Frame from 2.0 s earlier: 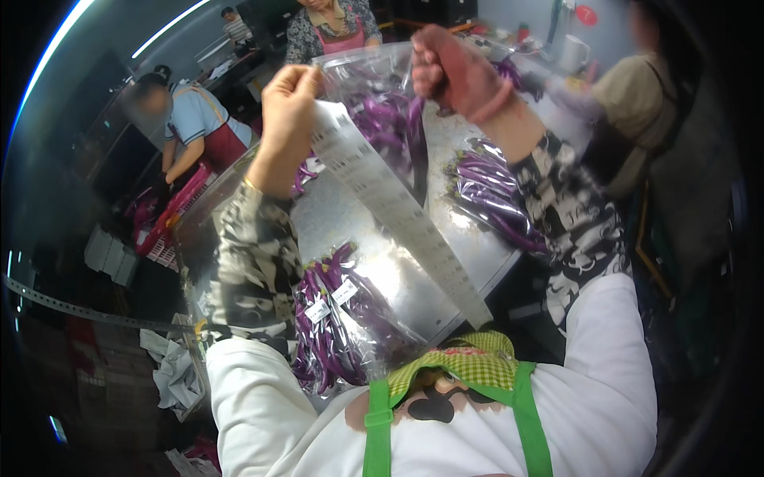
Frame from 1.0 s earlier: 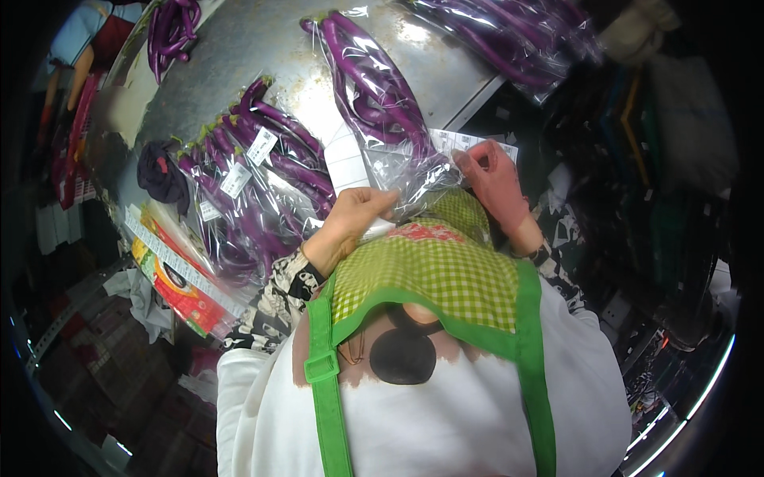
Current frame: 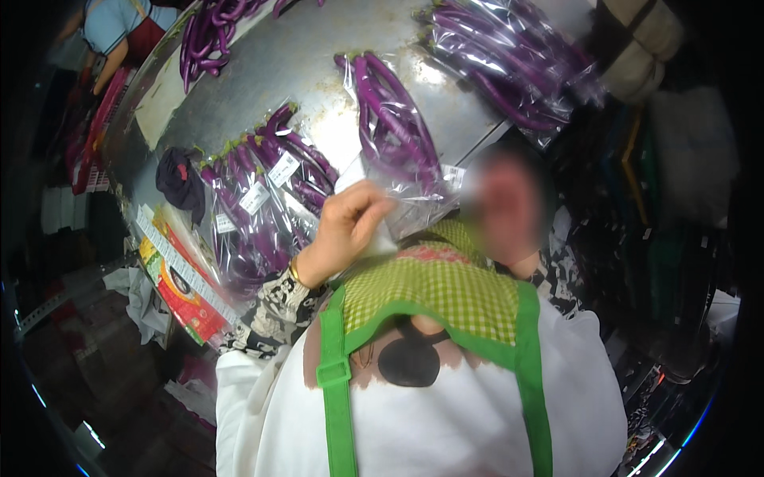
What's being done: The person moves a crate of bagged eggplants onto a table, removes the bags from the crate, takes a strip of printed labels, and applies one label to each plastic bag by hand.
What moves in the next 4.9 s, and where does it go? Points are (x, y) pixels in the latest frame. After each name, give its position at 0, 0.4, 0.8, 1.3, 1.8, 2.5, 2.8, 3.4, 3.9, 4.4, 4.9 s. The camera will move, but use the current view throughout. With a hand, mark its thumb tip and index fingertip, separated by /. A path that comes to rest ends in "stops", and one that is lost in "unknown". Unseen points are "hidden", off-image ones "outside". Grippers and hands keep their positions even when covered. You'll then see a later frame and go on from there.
strip of printed labels: (356, 181) (374, 211) (381, 203) (375, 211) (360, 218) (384, 213) (367, 213) (383, 212) (390, 223) stops
bag of eggplants: (392, 129) (390, 123) (391, 121) (395, 117) (395, 119) (397, 116) (396, 118) (393, 109) (393, 110) (397, 113) (398, 114)
left hand: (389, 203)/(387, 203) (371, 149)/(375, 156) (379, 147)/(380, 149) (387, 154)/(381, 153) (388, 166)/(385, 168) (405, 149)/(397, 152) (397, 160)/(391, 152) (431, 161)/(415, 167) (426, 165)/(419, 161) (413, 155)/(403, 153) (417, 159)/(410, 155)
right hand: (483, 193)/(487, 189) (456, 118)/(455, 116) (460, 116)/(463, 111) (461, 137)/(446, 118) (451, 157)/(444, 154) (446, 155)/(439, 146) (445, 158)/(444, 143) (445, 159)/(447, 120) (437, 162)/(438, 148) (460, 145)/(444, 146) (443, 158)/(444, 155)

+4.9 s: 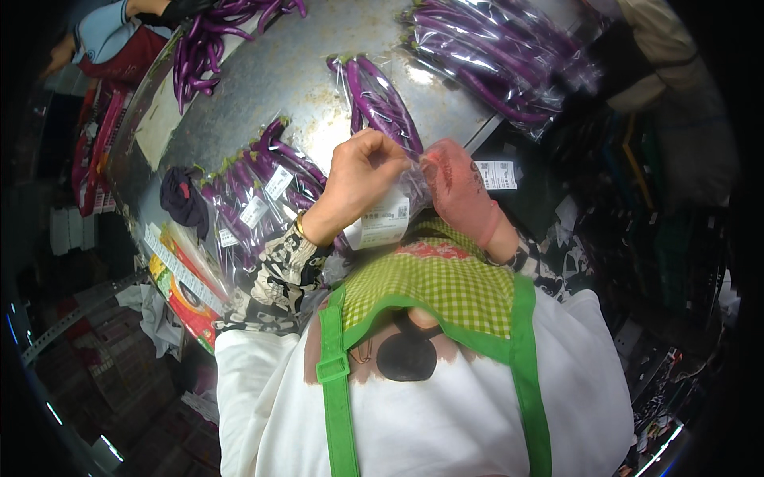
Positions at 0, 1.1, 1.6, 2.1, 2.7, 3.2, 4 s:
strip of printed labels: (380, 223) (360, 225) (347, 222) (360, 193) (356, 198) (352, 196) (361, 199)
left hand: (405, 162)/(397, 159) (395, 159)/(389, 162) (381, 179)/(365, 178) (358, 134)/(355, 141) (362, 145)/(360, 142) (363, 143)/(368, 141) (368, 145)/(371, 153)
right hand: (429, 160)/(430, 156) (426, 162)/(420, 160) (442, 122)/(443, 121) (431, 105)/(432, 113) (429, 101)/(431, 109) (434, 103)/(435, 104) (422, 109)/(428, 102)

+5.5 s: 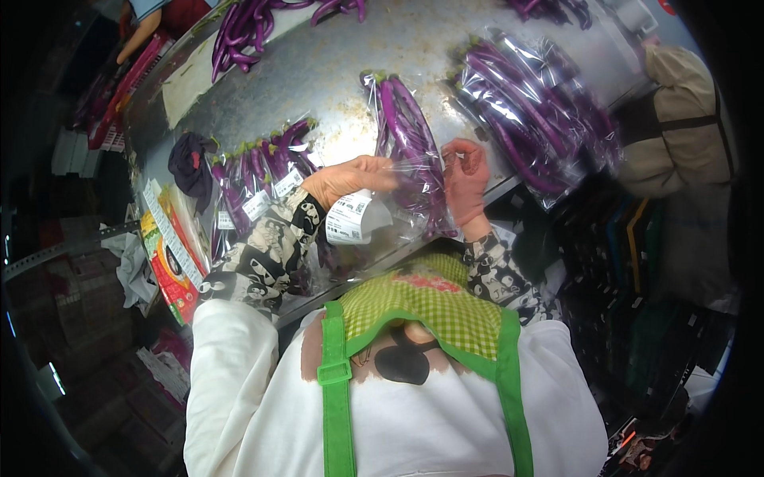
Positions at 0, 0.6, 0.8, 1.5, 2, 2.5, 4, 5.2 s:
strip of printed labels: (352, 218) (354, 220) (358, 218) (359, 212) (372, 211) (446, 255) (415, 218) (448, 271)
bag of eggplants: (408, 149) (410, 149) (410, 149) (406, 150) (411, 152) (417, 84) (382, 132) (346, 177)
left hand: (400, 184)/(391, 176) (399, 189)/(381, 184) (398, 184)/(371, 173) (382, 170)/(379, 168) (393, 166)/(390, 169) (436, 236)/(450, 210) (413, 193)/(406, 196) (451, 268)/(431, 264)
right hand: (447, 152)/(454, 146) (444, 153)/(452, 145) (448, 151)/(455, 145) (437, 153)/(443, 145) (429, 154)/(428, 168) (440, 129)/(440, 111) (425, 193)/(423, 186) (349, 151)/(359, 147)

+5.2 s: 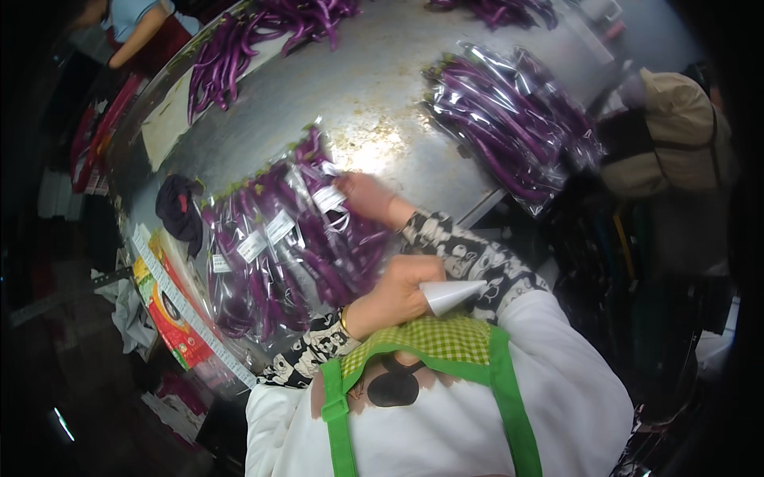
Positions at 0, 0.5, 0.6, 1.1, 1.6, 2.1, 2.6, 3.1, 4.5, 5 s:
strip of printed labels: (449, 295) (438, 246) (432, 244) (420, 242) (426, 281) (358, 258) (333, 278) (302, 292) (468, 203) (486, 211)
bag of eggplants: (337, 212) (328, 212) (328, 212) (328, 212) (328, 212) (328, 212) (328, 212) (336, 212) (285, 244) (285, 244)
bag of eggplants: (480, 137) (464, 139) (449, 159) (407, 201) (407, 201) (391, 205) (386, 198) (384, 197) (335, 222) (335, 222)
bag of eggplants: hidden hidden hidden hidden (487, 113) (487, 113) (487, 113) (487, 113) (495, 108) (494, 145)
bag of eggplants: (286, 235) (286, 235) (286, 235) (286, 235) (286, 235) (286, 235) (286, 235) (266, 253) (250, 230) (250, 230)
bag of eggplants: (257, 254) (257, 254) (257, 254) (257, 254) (257, 254) (257, 254) (257, 254) (254, 258) (244, 272) (244, 272)
left hand: (452, 292)/(432, 290) (421, 238)/(421, 232) (416, 231)/(415, 229) (418, 221)/(410, 226) (421, 278)/(417, 270) (313, 247)/(307, 253) (288, 278)/(285, 282) (258, 299)/(248, 299) (450, 183)/(449, 196) (466, 195)/(472, 205)
right hand: (336, 184)/(345, 179) (471, 171)/(493, 142) (449, 185)/(468, 153) (429, 227)/(424, 208) (421, 171)/(424, 171) (402, 173)/(426, 151) (405, 142)/(423, 160) (399, 142)/(417, 157) (512, 156)/(515, 149) (521, 210)/(507, 181)

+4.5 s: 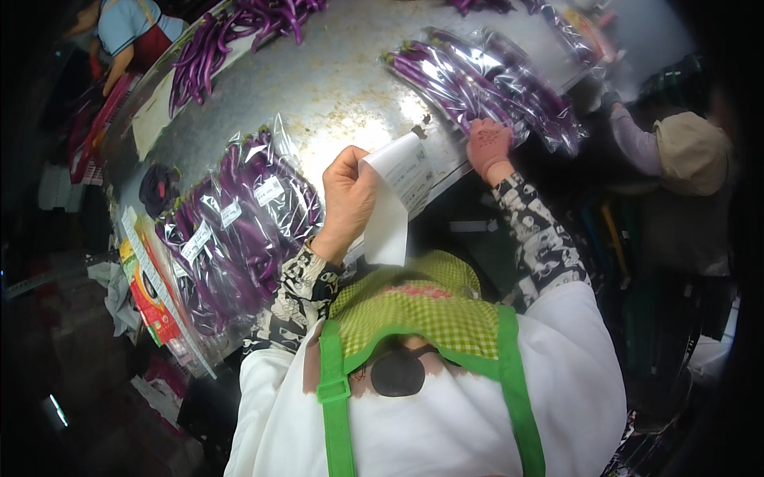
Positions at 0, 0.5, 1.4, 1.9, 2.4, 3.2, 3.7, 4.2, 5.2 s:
strip of printed labels: (396, 176) (417, 184) (429, 233) (475, 237) (435, 189) (429, 197) (408, 215) (424, 230) (448, 231)
bag of eggplants: (454, 88) (417, 114) (417, 114) (347, 177) (352, 171) stops
bag of eggplants: hidden (490, 79) (490, 79) (490, 79) (484, 89) (459, 150) (459, 150) (459, 150) (463, 126)
left hand: (375, 156)/(377, 170) (401, 170)/(409, 181) (420, 233)/(420, 233) (451, 224)/(455, 226) (412, 185)/(416, 178) (422, 179)/(421, 178) (391, 216)/(391, 217) (420, 226)/(415, 227) (450, 228)/(439, 223)
right hand: (475, 137)/(478, 130) (450, 180)/(439, 151) (422, 117)/(424, 120) (345, 179)/(350, 135) (493, 127)/(491, 123) (439, 177)/(433, 166) (488, 102)/(482, 104) (510, 102)/(495, 102) (446, 119)/(479, 98)

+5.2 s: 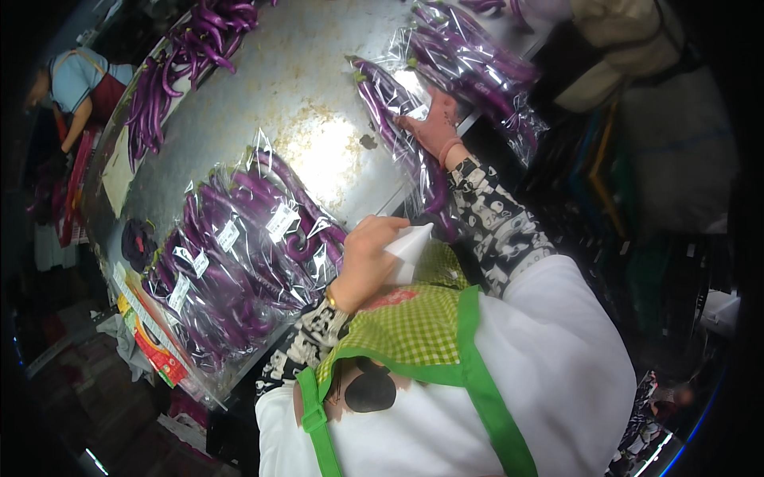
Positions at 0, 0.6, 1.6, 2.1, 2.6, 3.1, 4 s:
strip of printed labels: (409, 248) (374, 203) (375, 207) (375, 215) (392, 223) (394, 240) (391, 212)
bag of eggplants: (408, 131) (322, 171) stops
bag of eggplants: (468, 83) (468, 78) (411, 136) (411, 136) (411, 136) (411, 136) (375, 108)
left hand: (411, 244)/(398, 242) (354, 189)/(355, 186) (391, 182)/(357, 163) (389, 204)/(374, 190) (364, 216)/(358, 220) (367, 237)/(359, 240) (369, 167)/(383, 150)
right hand: (398, 120)/(432, 88) (467, 103)/(482, 82) (401, 202)/(388, 153) (399, 201)/(392, 180) (465, 107)/(460, 102) (399, 114)/(402, 113) (382, 119)/(403, 113)

